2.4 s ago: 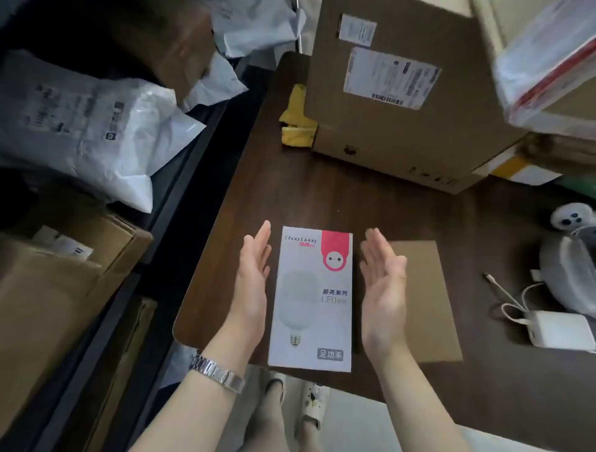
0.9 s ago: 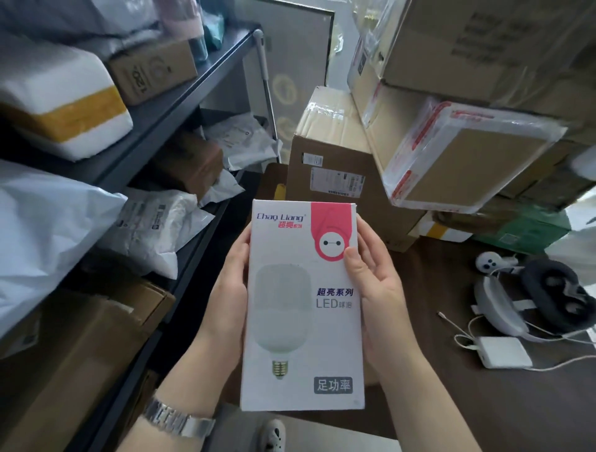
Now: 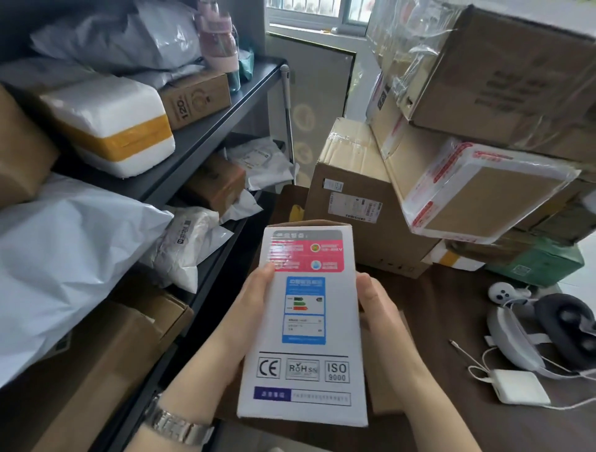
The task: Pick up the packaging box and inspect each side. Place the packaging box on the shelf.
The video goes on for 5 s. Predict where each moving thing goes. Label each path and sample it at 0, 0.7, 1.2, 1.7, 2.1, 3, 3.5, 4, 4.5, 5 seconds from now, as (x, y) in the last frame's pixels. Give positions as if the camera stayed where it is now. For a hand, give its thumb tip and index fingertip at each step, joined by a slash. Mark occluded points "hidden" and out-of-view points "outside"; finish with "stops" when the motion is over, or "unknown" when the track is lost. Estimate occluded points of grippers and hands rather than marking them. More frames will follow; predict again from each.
white LED bulb packaging box: (304, 322) (302, 310) (324, 301) (332, 292) outside hidden hidden hidden hidden hidden
left hand: (275, 257)/(303, 281) (265, 262)/(299, 273) (290, 255)/(297, 236) (294, 257)/(291, 223) outside/(261, 319) unknown
right hand: (352, 279)/(335, 273) (357, 281)/(353, 259) (373, 269)/(325, 263) (380, 255)/(367, 228) (422, 369)/(392, 315) unknown

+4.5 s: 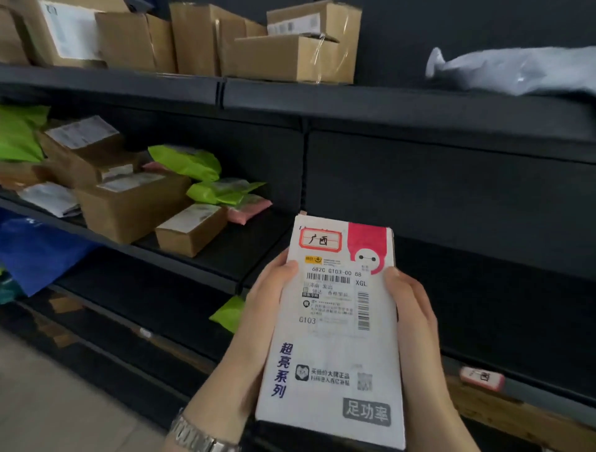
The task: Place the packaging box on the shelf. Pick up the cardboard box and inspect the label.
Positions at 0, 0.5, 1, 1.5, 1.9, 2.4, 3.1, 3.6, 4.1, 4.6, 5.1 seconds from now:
white LED bulb packaging box: (335, 326) (305, 224) (310, 224) (311, 224) (311, 224) hidden hidden hidden hidden hidden hidden
left hand: (287, 273)/(299, 257) (299, 189)/(306, 200) (305, 190)/(308, 201) (262, 158)/(280, 143) (319, 243)/(355, 225) unknown
right hand: (383, 274)/(379, 271) (337, 200)/(341, 208) (343, 198)/(340, 208) (404, 212)/(392, 200) outside unknown

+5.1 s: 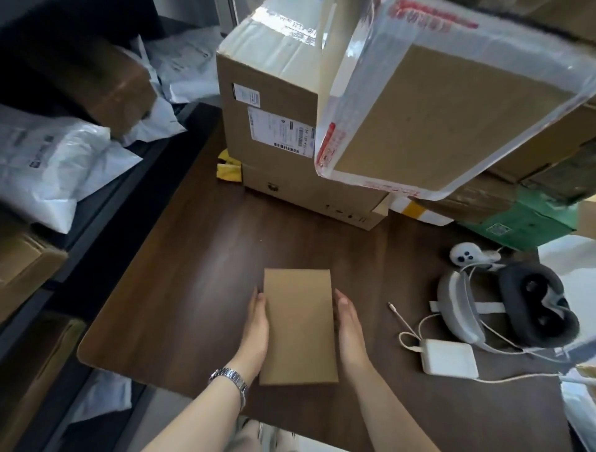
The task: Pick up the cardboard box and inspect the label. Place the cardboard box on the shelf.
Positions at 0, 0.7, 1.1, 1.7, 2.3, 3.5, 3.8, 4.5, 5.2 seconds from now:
small brown cardboard box with blue-edged sticker: (299, 325) (322, 311) (301, 308) (315, 336) (312, 298) outside hidden hidden hidden
left hand: (263, 287)/(262, 287) (251, 251)/(267, 224) (250, 264)/(248, 219) (266, 248)/(282, 217) (281, 245)/(291, 243) unknown
right hand: (339, 293)/(330, 287) (381, 273)/(381, 249) (369, 299)/(339, 295) (364, 278)/(320, 281) (395, 265)/(391, 231) (136, 267)/(158, 98) unknown

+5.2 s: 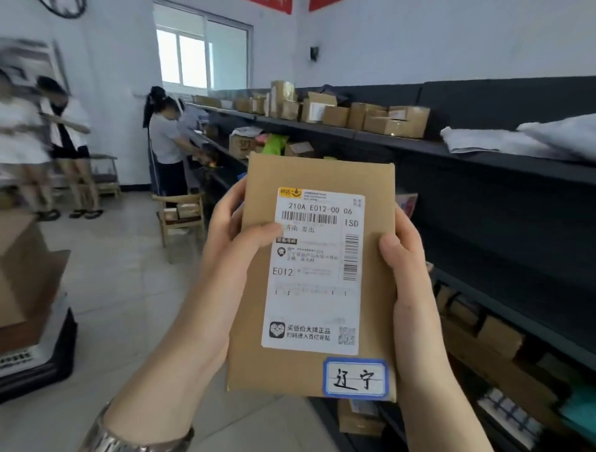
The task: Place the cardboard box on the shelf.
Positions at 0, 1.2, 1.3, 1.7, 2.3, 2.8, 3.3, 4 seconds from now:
small brown cardboard box with blue-edged sticker: (315, 277) (222, 171) (220, 169) (237, 166) (258, 198) (273, 212) (281, 216) (283, 216)

